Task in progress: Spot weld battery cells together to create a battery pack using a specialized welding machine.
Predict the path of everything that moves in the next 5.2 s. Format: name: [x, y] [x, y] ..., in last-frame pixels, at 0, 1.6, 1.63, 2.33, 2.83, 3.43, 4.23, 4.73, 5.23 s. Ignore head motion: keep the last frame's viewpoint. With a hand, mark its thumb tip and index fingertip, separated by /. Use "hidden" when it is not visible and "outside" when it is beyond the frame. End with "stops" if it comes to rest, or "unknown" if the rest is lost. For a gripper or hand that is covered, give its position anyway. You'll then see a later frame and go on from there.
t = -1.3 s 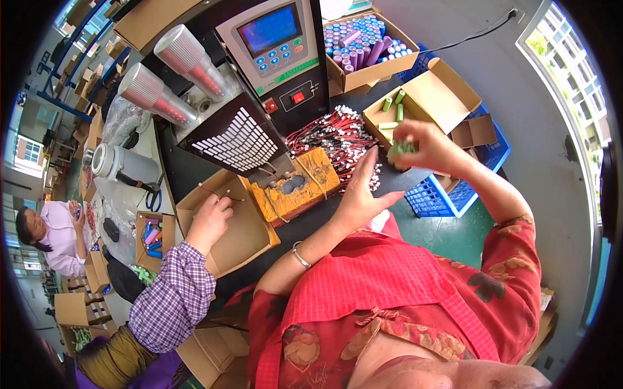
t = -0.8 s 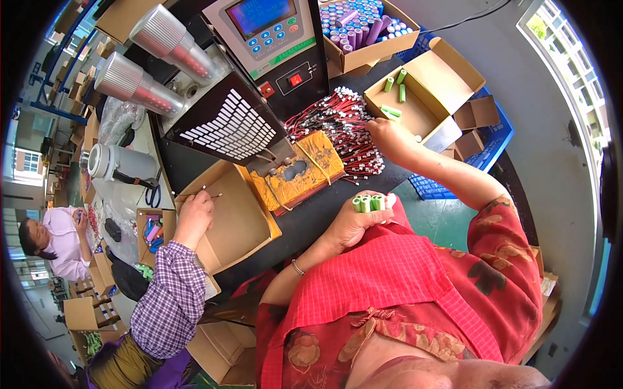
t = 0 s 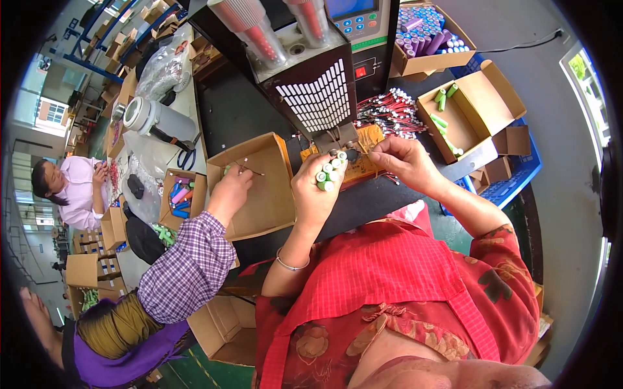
bunch of green battery cells: [330, 172] [315, 180] [316, 180] [324, 170] [238, 193] [268, 185] [333, 166] [333, 166] [317, 170]
red and black connector wire: [375, 156] [373, 194] [373, 194] [350, 154] [270, 165] [272, 182] [276, 205] stops
red and black connector wire: hidden hidden hidden hidden hidden [418, 125] [377, 144] [376, 145] [367, 164]
left hand: [342, 165]/[333, 156] [322, 178]/[326, 167] [324, 177]/[327, 167] [341, 159]/[331, 153] [256, 180]/[248, 176] [284, 176]/[277, 167] [345, 160]/[337, 157] [344, 162]/[337, 149] [339, 173]/[332, 161]
right hand: [374, 155]/[375, 158] [381, 201]/[374, 189] [380, 198]/[373, 186] [356, 156]/[355, 169] [424, 130]/[423, 129] [424, 135]/[423, 134] [364, 150]/[362, 147] [363, 151]/[360, 148] [374, 170]/[374, 166]

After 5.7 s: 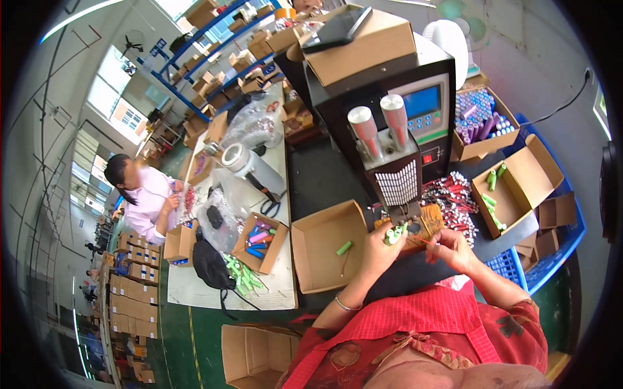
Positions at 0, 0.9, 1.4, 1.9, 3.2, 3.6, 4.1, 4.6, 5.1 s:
bunch of green battery cells: [394, 234] [392, 233] [393, 231] [395, 234] [385, 237] [396, 234] [391, 236] [393, 235] [377, 235]
red and black connector wire: [424, 240] [420, 229] [423, 225] [420, 226] [330, 244] stops
red and black connector wire: hidden hidden hidden hidden [446, 208] [418, 223] [417, 234] [414, 225] [404, 224]
left hand: [404, 233]/[400, 226] [404, 231]/[395, 225] [405, 229]/[397, 226] [406, 230]/[402, 222] [399, 235]/[392, 224] [408, 231]/[404, 219] [404, 236]/[401, 226] [406, 231]/[402, 224] [392, 231]/[386, 223]
right hand: [430, 246]/[431, 248] [430, 232]/[430, 235] [431, 229]/[430, 232] [427, 229]/[427, 231] [448, 209]/[447, 212] [421, 227]/[422, 231] [427, 236]/[424, 237] [415, 228]/[416, 234] [421, 224]/[419, 217]

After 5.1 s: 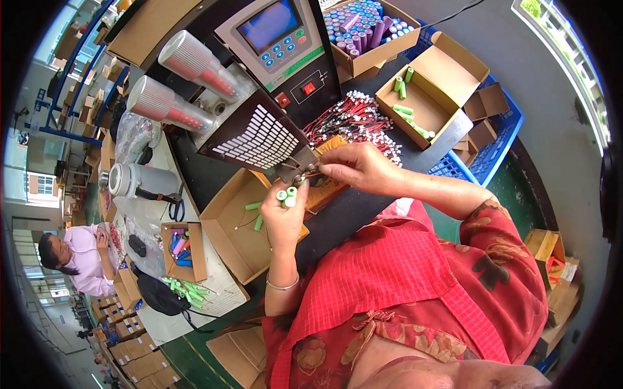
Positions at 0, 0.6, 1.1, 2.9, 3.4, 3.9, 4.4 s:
bunch of green battery cells: [287, 195] [244, 217] [301, 189] [307, 185] [235, 212] [267, 202] [313, 199]
red and black connector wire: [314, 170] [269, 194] [232, 214] stops
red and black connector wire: hidden [376, 119] [346, 175] [324, 166] [300, 174] [276, 183] [254, 191]
left hand: [301, 185]/[291, 179] [252, 206]/[253, 199] [315, 184]/[306, 176] [317, 178]/[311, 171] [242, 200]/[232, 192] [280, 193]/[274, 179] [326, 194]/[323, 178]
right hand: [330, 167]/[327, 159] [383, 122]/[386, 120] [359, 178]/[362, 177] [326, 169]/[330, 174] [382, 120]/[377, 115] [376, 116]/[376, 111] [381, 110]/[380, 106]

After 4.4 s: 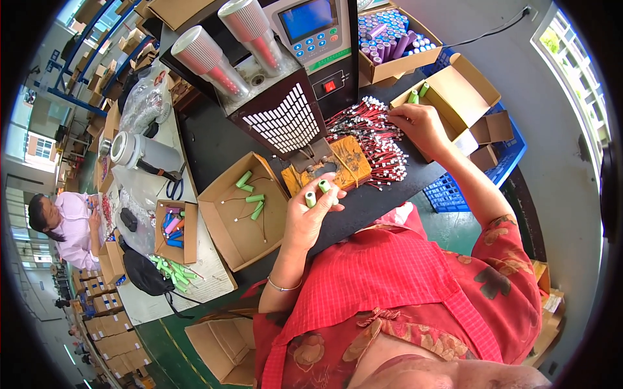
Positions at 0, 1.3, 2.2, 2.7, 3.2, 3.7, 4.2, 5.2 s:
bunch of green battery cells: [317, 194] [299, 191] [313, 178] [310, 188] [313, 179] [310, 180] [260, 191] [320, 170]
red and black connector wire: [386, 116] [384, 140] [334, 162] [344, 196] [336, 166] [327, 170] hidden hidden
red and black connector wire: hidden hidden hidden hidden hidden hidden [357, 123] [331, 166]
left hand: [332, 190]/[330, 175] [316, 182]/[307, 174] [326, 173]/[320, 161] [323, 189]/[319, 178] [324, 176]/[317, 172] [319, 176]/[313, 169] [268, 189]/[256, 175] [320, 174]/[317, 163]
right hand: [393, 118]/[393, 113] [390, 145]/[389, 140] [333, 166]/[337, 174] [356, 198]/[354, 197] [339, 171]/[343, 169] [336, 169]/[338, 165] [362, 125]/[365, 124] [335, 174]/[336, 177]

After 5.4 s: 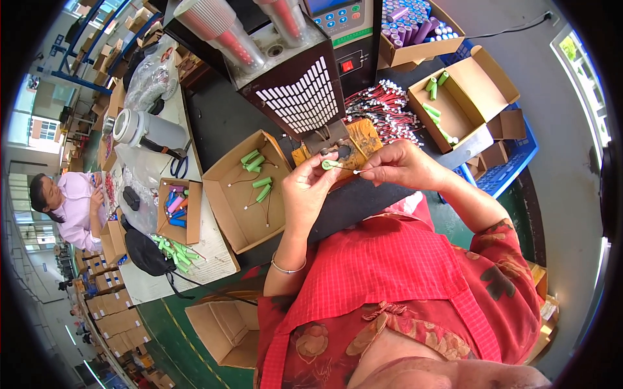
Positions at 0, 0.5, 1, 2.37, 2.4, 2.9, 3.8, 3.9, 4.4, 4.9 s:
bunch of green battery cells: [328, 165] [334, 153] [318, 157] hidden hidden hidden hidden hidden hidden hidden
bunch of green battery cells: hidden hidden [436, 111] [424, 177] [422, 179] [405, 187] [400, 194] [399, 194] [407, 191] [397, 217]
red and black connector wire: [348, 169] [346, 160] [340, 154] hidden hidden hidden hidden hidden hidden hidden
left hand: [334, 169]/[331, 158] [333, 163]/[326, 150] [315, 162]/[310, 151] [405, 172]/[419, 165] [405, 174]/[418, 165] [405, 191]/[411, 179] [402, 197]/[407, 187] [402, 200]/[407, 191] [404, 199]/[412, 187] [405, 231]/[409, 218]
right hand: [367, 177]/[364, 176] [349, 159]/[348, 161] [364, 150]/[359, 143] [411, 182]/[418, 146] [411, 181]/[417, 147] [416, 196]/[418, 181] [436, 91]/[438, 88] [433, 87]/[436, 84] [417, 174]/[416, 168] [421, 135]/[422, 134]

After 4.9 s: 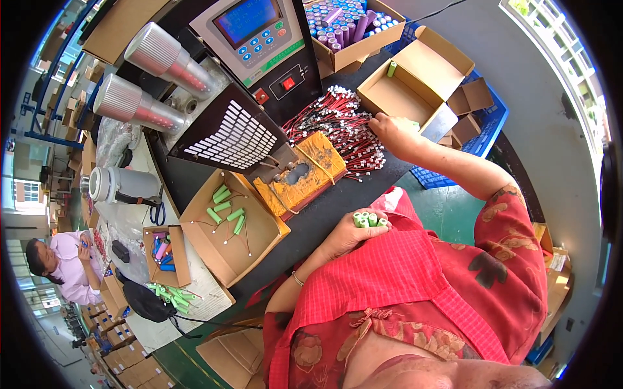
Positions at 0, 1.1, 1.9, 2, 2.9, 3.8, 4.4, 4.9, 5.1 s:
bunch of green battery cells: [370, 221] [291, 210] [281, 185] [278, 190] [278, 188] [262, 213] [290, 201] [261, 202] [261, 203]
red and black connector wire: [369, 122] [327, 185] [304, 169] [313, 170] [299, 164] hidden hidden hidden hidden
red and black connector wire: hidden hidden hidden hidden hidden [368, 110] [327, 200] [333, 228] hidden
left hand: [383, 231]/[385, 218] [317, 198]/[304, 187] [293, 178]/[284, 175] [294, 183]/[285, 180] [291, 179]/[283, 171] [275, 205]/[273, 193] [314, 191]/[304, 180] [286, 188]/[274, 178] [285, 188]/[274, 178]
right hand: [380, 132]/[381, 131] [331, 188]/[334, 190] [308, 171]/[308, 174] [320, 172]/[318, 175] [305, 165]/[304, 165] [382, 119]/[386, 121] [337, 206]/[332, 203] [334, 225]/[334, 209] [337, 233]/[331, 219]

